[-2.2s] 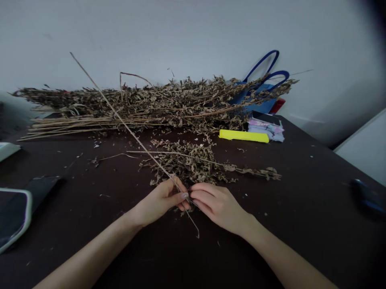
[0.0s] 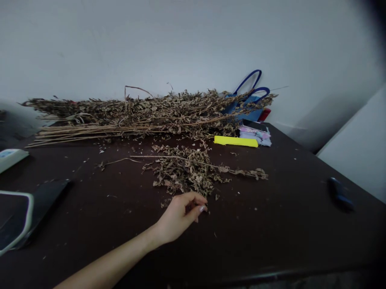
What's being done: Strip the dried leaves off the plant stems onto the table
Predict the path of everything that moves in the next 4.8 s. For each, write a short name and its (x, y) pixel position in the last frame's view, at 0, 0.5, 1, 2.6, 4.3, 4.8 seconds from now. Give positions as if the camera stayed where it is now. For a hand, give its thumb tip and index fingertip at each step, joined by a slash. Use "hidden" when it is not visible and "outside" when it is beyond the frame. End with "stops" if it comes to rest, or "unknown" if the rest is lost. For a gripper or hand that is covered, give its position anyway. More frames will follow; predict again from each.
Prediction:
left hand: (204, 208)/(206, 205) (200, 203)/(203, 200) (136, 162)/(139, 159) (184, 194)/(194, 175) (162, 168)/(166, 161) (162, 168)/(166, 162)

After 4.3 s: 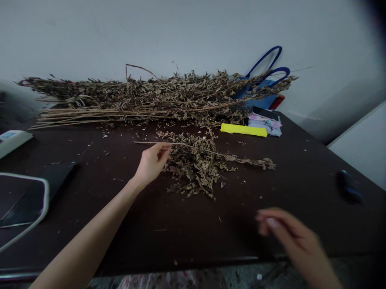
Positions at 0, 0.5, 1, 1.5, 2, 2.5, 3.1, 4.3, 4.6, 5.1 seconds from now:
dried stem with leafy tip: (207, 151) (207, 151) (205, 150) (198, 139) (187, 153) (189, 157) (190, 159) (185, 144) (185, 142) (190, 145)
left hand: (168, 154)/(172, 147) (168, 154)/(171, 148) (176, 159)/(180, 156) (179, 160)/(183, 159) (176, 151)/(181, 154) (183, 160)/(184, 157) (180, 160)/(183, 159) (160, 141)/(163, 143) (156, 139)/(158, 141) (155, 141)/(156, 142)
right hand: (250, 224)/(241, 220) (186, 174)/(175, 170) (220, 155)/(219, 154) (221, 150)/(220, 152) (209, 160)/(206, 163) (206, 161)/(204, 165) (206, 161)/(204, 165) (183, 188)/(176, 186) (191, 183)/(187, 186) (226, 147)/(223, 148)

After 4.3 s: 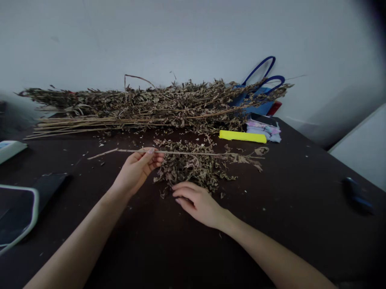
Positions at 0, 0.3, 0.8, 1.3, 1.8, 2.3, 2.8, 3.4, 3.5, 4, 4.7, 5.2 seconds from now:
dried stem with leafy tip: (181, 153) (182, 151) (187, 155) (194, 175) (188, 178) (187, 180) (189, 175) (182, 175) (183, 178) (183, 180) stops
left hand: (156, 151)/(158, 152) (151, 149)/(153, 150) (150, 151)/(152, 151) (158, 156)/(160, 159) (176, 170)/(178, 167) (185, 181)/(185, 177) (186, 180)/(188, 174) (179, 169)/(180, 173) (181, 171)/(182, 176) (184, 175)/(183, 180) (186, 176)/(184, 182) (181, 173)/(181, 179)
right hand: (179, 200)/(172, 199) (188, 196)/(184, 199) (224, 155)/(222, 157) (213, 172)/(206, 179) (196, 194)/(193, 195) (194, 190)/(190, 194) (195, 182)/(192, 190) (196, 187)/(191, 190) (195, 188)/(192, 190) (195, 191)/(192, 193) (195, 196)/(192, 197) (210, 171)/(203, 169)

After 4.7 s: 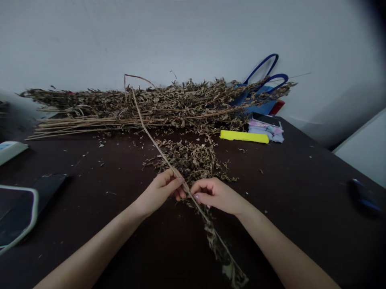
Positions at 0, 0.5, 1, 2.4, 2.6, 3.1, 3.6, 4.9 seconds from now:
dried stem with leafy tip: (184, 184) (182, 184) (180, 184) (177, 177) (177, 178) (172, 171) (171, 173) (166, 167)
left hand: (185, 178)/(184, 184) (181, 175)/(180, 181) (178, 172)/(177, 180) (186, 183)/(182, 181) (183, 180)/(180, 177) (177, 174)/(177, 166) (182, 180)/(181, 179) (178, 174)/(174, 175)
right hand: (195, 198)/(191, 200) (210, 173)/(203, 171) (194, 201)/(192, 201) (203, 185)/(196, 185) (204, 183)/(198, 182) (195, 197)/(189, 200) (196, 202)/(188, 202) (199, 217)/(188, 216)

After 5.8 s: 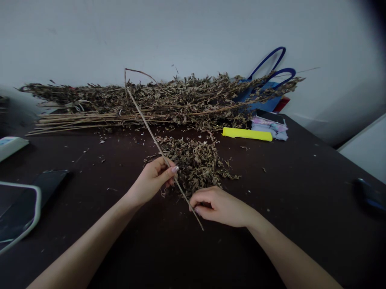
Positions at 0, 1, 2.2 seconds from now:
dried stem with leafy tip: (166, 162) (172, 167) (173, 167)
left hand: (179, 168)/(174, 170) (185, 174)/(182, 176) (186, 176)/(183, 178)
right hand: (199, 209)/(192, 216) (210, 175)/(203, 175) (231, 169)/(231, 171)

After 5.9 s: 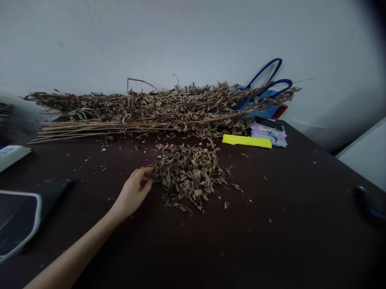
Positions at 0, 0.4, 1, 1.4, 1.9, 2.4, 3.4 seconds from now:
long dried leafy stem: hidden hidden (179, 126) (178, 126) (180, 140) (189, 156) (177, 167)
left hand: (152, 181)/(153, 171) (164, 171)/(164, 163) (152, 170)/(158, 169) (151, 169)/(158, 169) (153, 169)/(158, 170) (152, 163)/(155, 160) (155, 163)/(155, 164)

